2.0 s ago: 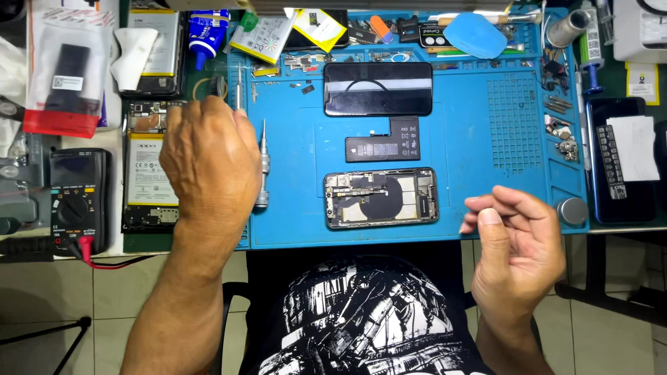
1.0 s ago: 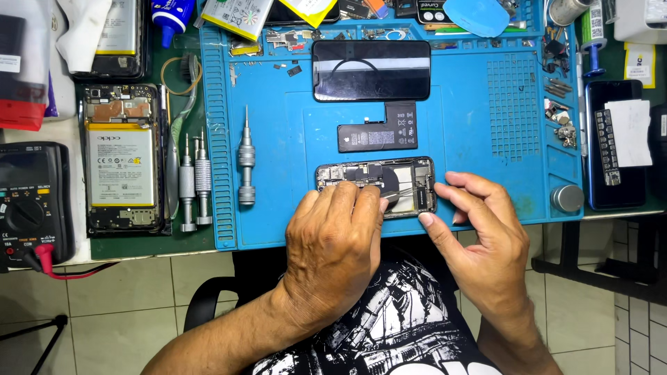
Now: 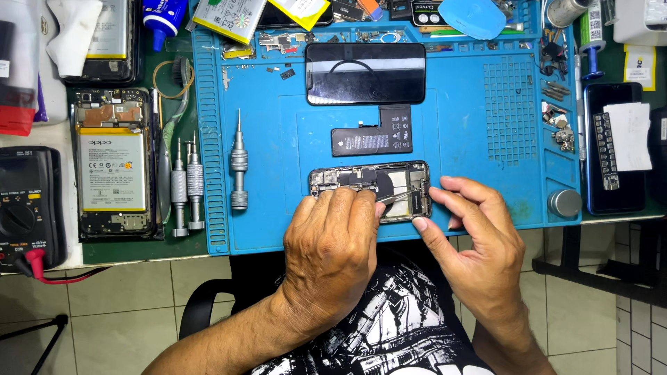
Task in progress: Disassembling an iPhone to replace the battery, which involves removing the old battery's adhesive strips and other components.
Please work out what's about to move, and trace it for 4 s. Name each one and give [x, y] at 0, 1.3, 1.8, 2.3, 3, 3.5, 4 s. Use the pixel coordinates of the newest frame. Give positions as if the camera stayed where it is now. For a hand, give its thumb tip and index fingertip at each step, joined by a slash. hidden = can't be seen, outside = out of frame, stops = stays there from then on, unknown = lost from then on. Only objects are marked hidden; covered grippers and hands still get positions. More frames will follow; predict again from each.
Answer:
metal tweezers: [386, 200] [381, 200] [381, 212] [384, 215] stops
left hand: [376, 197]/[367, 208] [372, 195]/[364, 204] [371, 208]/[359, 220] [376, 211]/[361, 226] stops
right hand: [420, 218]/[433, 191] [420, 220]/[432, 191] [425, 222]/[432, 190] [424, 222]/[432, 191] [424, 218]/[434, 193] [429, 216]/[437, 191] [418, 184]/[435, 186]

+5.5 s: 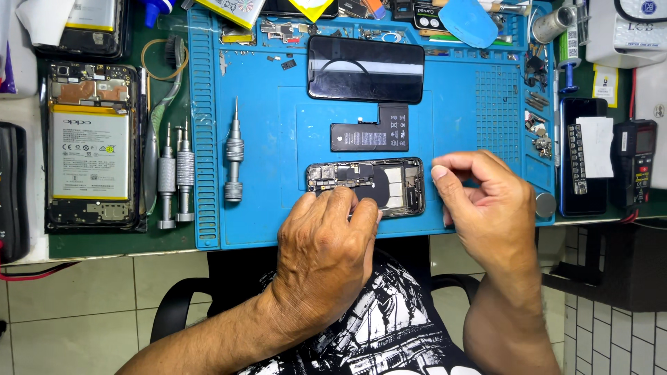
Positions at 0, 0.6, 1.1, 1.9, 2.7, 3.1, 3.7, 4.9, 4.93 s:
metal tweezers: [386, 210] [387, 211] [385, 212] [391, 207] [411, 226] [420, 225] [422, 218] [415, 216] [415, 216]
long silver metal bracket: [414, 185] [414, 183] [421, 183] [425, 183] stops
left hand: [374, 205]/[360, 224] [375, 207]/[362, 224] [371, 205]/[358, 228] [367, 201]/[373, 202] [397, 238]/[386, 249] [410, 238]/[398, 252] [411, 238]/[399, 250] [407, 236]/[393, 243] [407, 236]/[395, 244]
right hand: [441, 168]/[441, 169] [416, 178]/[426, 183] [426, 174]/[426, 185] [429, 174]/[428, 186] stops

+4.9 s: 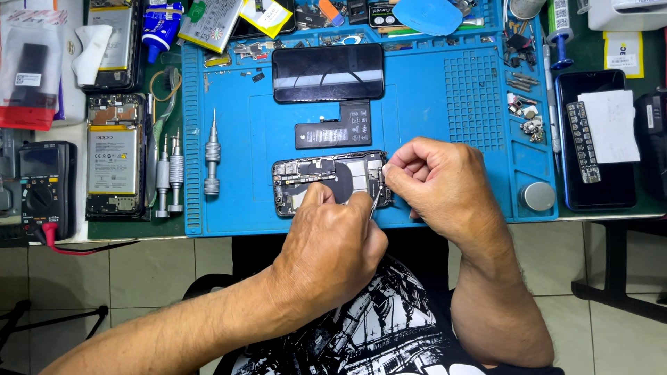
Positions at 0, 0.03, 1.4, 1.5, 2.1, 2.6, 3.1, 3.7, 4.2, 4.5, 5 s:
metal tweezers: [374, 206] [374, 206] [300, 178] [298, 177] [295, 179] stops
long silver metal bracket: [385, 175] [384, 175] [502, 110] [496, 109] [478, 105] [476, 104] [474, 104] [474, 105] [473, 104] [470, 103] [461, 107]
left hand: [366, 227]/[351, 233] [366, 226]/[352, 234] [297, 195]/[286, 210] [296, 194]/[286, 207] [294, 196]/[280, 208] stops
right hand: [391, 167]/[390, 180] [391, 168]/[390, 179] [509, 101]/[500, 109] [504, 98]/[497, 107] [480, 93]/[477, 103] [475, 93]/[475, 104] [473, 91]/[475, 104] [471, 92]/[475, 105] [465, 89]/[475, 105] [474, 85]/[474, 103] [478, 80]/[477, 102]

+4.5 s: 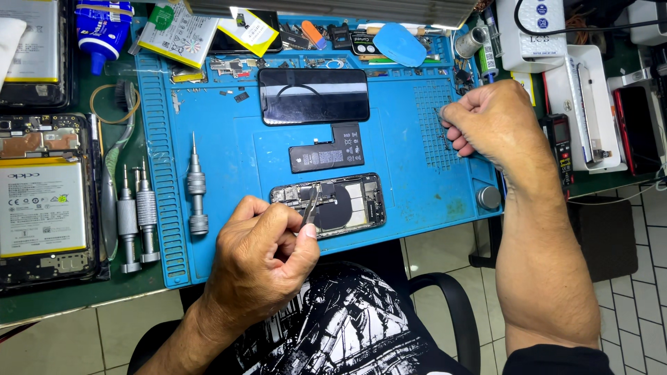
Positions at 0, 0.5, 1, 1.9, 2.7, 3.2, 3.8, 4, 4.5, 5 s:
right hand: [442, 111]/[444, 126] [446, 107]/[445, 125] [477, 123]/[469, 132] [441, 141]/[443, 147] [444, 141]/[442, 145] [449, 140]/[447, 142] [447, 138]/[448, 141] [447, 139]/[449, 140] [452, 136]/[451, 138] [466, 140]/[460, 144]

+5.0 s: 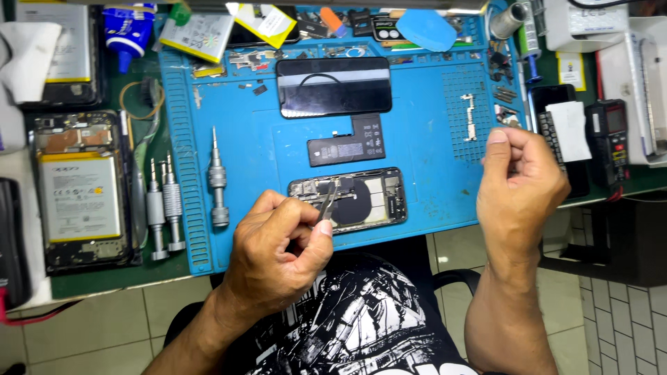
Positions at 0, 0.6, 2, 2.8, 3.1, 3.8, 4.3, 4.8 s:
metal tweezers: [326, 205] [347, 214] [369, 211] [367, 213] [367, 213] [365, 200] stops
left hand: [328, 224]/[316, 230] [328, 226]/[331, 222] [355, 210]/[346, 219] [354, 211]/[343, 222] [354, 209]/[344, 220] [351, 201]/[342, 216] [350, 200]/[342, 210] [351, 198]/[342, 208]
right hand: [498, 134]/[491, 138] [424, 204]/[425, 193] [398, 220]/[406, 191] [398, 221]/[406, 191] [398, 221]/[406, 195] [401, 214]/[406, 199] stops

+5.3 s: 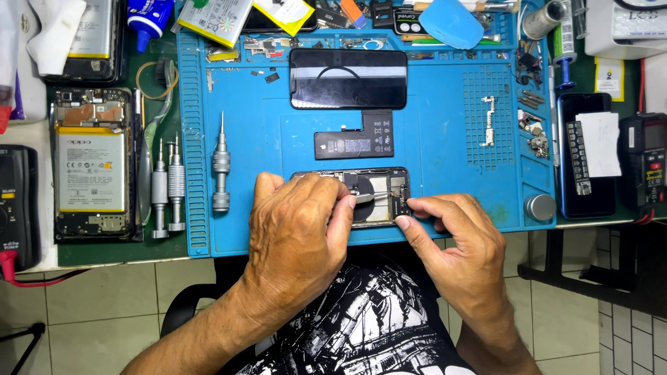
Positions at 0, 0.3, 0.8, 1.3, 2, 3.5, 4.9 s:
metal tweezers: [365, 198] [404, 176] [447, 128] [381, 156] [455, 120] [450, 122] [449, 125]
tiny dark screw: [397, 195] [438, 172] [482, 125] [413, 151] [484, 118] [477, 120] [474, 123]
left hand: [349, 196]/[342, 207] [390, 172]/[376, 184] [428, 126]/[407, 130] [365, 154]/[350, 162] [439, 114]/[420, 118] [434, 116]/[419, 120] [432, 117]/[418, 123]
right hand: [401, 218]/[410, 204] [419, 213]/[419, 207] [419, 221]/[418, 217] [417, 216]/[416, 212] [419, 217]/[420, 215] [427, 219]/[419, 215] [430, 218]/[421, 215]

